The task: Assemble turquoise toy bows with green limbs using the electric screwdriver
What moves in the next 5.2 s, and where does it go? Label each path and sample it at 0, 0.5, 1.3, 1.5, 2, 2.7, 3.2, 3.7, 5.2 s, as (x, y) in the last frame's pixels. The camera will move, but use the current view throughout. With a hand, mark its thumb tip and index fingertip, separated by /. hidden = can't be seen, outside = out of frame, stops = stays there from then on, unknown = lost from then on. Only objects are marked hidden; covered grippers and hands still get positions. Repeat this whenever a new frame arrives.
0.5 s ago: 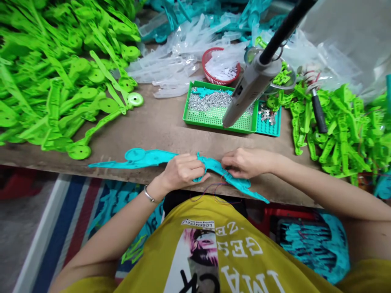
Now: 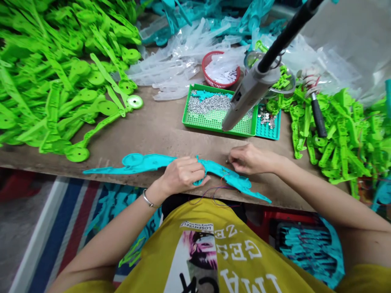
turquoise bow half with wires: (194, 166) (198, 157) (202, 169) (211, 170) (256, 162) (361, 90) outside (315, 115) outside
left hand: (209, 176)/(200, 178) (219, 159)/(205, 160) (217, 177)/(207, 174) (224, 182)/(217, 180) (246, 185)/(257, 160) (367, 127)/(325, 124) outside/(361, 117) (336, 119)/(302, 132) unknown
right hand: (237, 165)/(234, 167) (270, 142)/(268, 143) (257, 209)/(253, 209) (250, 214)/(249, 218) (281, 161)/(271, 158) (290, 185)/(286, 165) (262, 182)/(260, 158) (333, 177)/(326, 152) outside

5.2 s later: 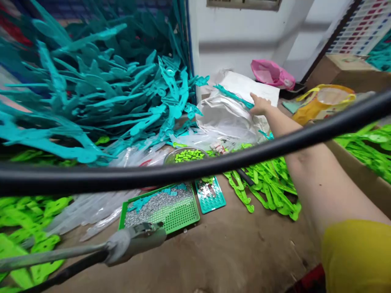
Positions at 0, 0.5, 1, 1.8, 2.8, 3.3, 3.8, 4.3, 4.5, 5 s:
turquoise bow half with wires: (266, 134) (266, 134) (331, 154) (270, 192) (237, 200) outside (169, 275) (172, 290) outside (179, 288)
right hand: (250, 110)/(253, 95) (304, 150)/(305, 145) (335, 167)/(348, 151) (284, 204)/(352, 188) (314, 128)/(299, 122) unknown

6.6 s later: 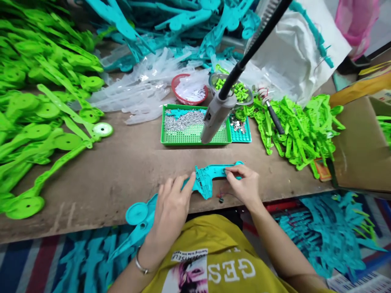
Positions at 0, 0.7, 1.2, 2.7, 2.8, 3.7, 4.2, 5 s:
left hand: (188, 189)/(196, 174) (188, 190)/(193, 177) (187, 191)/(193, 178) (188, 185)/(191, 173) (188, 184)/(191, 173) (217, 207)/(217, 208) (249, 220)/(249, 208) (228, 201)/(223, 202)
right hand: (228, 171)/(224, 171) (245, 140)/(238, 136) (245, 133)/(241, 134) (224, 178)/(218, 169) (235, 177)/(228, 171) (235, 196)/(229, 190) (251, 189)/(245, 181) (232, 211)/(224, 190)

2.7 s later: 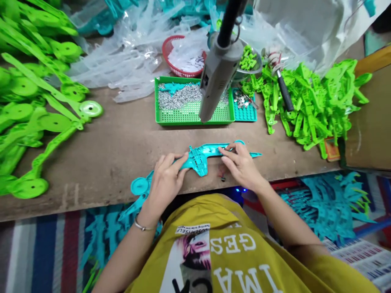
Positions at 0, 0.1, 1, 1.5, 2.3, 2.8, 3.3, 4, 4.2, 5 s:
left hand: (188, 166)/(190, 154) (188, 165)/(190, 154) (217, 187)/(218, 187) (250, 199)/(251, 187) (229, 180)/(224, 182) (175, 199)/(181, 193) (204, 185)/(207, 192) (201, 180)/(204, 176) (193, 177)/(196, 172) (187, 168)/(190, 152)
right hand: (226, 159)/(219, 150) (237, 157)/(230, 151) (237, 176)/(231, 171) (255, 168)/(248, 161) (233, 191)/(224, 170) (243, 164)/(234, 161) (207, 190)/(195, 187) (200, 185)/(200, 180) (205, 175)/(201, 172) (224, 158)/(224, 162)

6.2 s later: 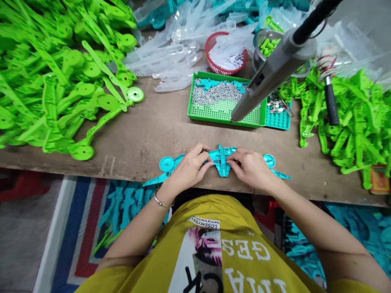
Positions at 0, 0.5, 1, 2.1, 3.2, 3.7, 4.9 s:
turquoise bow half with wires: (222, 160) (222, 160) (223, 159) (227, 157) (229, 158) (252, 157) (252, 157)
green limb with round end: (98, 127) (98, 127) (98, 127) (98, 127) (98, 127) (98, 127) (125, 138)
left hand: (213, 163)/(212, 162) (210, 157)/(210, 160) (205, 157)/(205, 161) (135, 159)/(139, 160) (140, 154)/(138, 159) (163, 155)/(166, 158) (135, 135)/(134, 133)
right hand: (230, 161)/(227, 163) (229, 166)/(227, 163) (235, 161)/(232, 147) (254, 160)/(252, 160) (249, 167)/(244, 165) (269, 154)/(269, 146) (206, 147)/(212, 149)

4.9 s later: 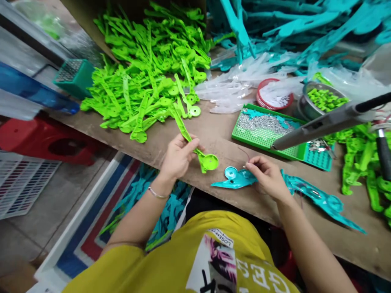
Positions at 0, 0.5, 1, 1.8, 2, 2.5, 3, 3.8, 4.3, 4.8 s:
green limb with round end: (189, 140) (213, 158) (215, 161) (220, 164) (219, 165) (219, 167) (219, 168) (218, 168) (221, 167) (221, 165)
left hand: (199, 140)/(194, 138) (224, 156)/(212, 150) (228, 178)/(234, 167) (230, 201)/(237, 172) (235, 201)/(238, 172) (227, 172)/(227, 174) (212, 172)/(212, 164) (216, 172)/(212, 164) (224, 171)/(222, 165) (228, 171)/(223, 168)
right hand: (246, 163)/(248, 167) (247, 164)/(247, 165) (252, 167)/(251, 168) (253, 167)/(252, 168) (253, 167)/(251, 167) (229, 172)/(227, 169) (226, 169)/(228, 173) (227, 169)/(225, 174) (227, 172)/(227, 174) (230, 172)/(227, 171)

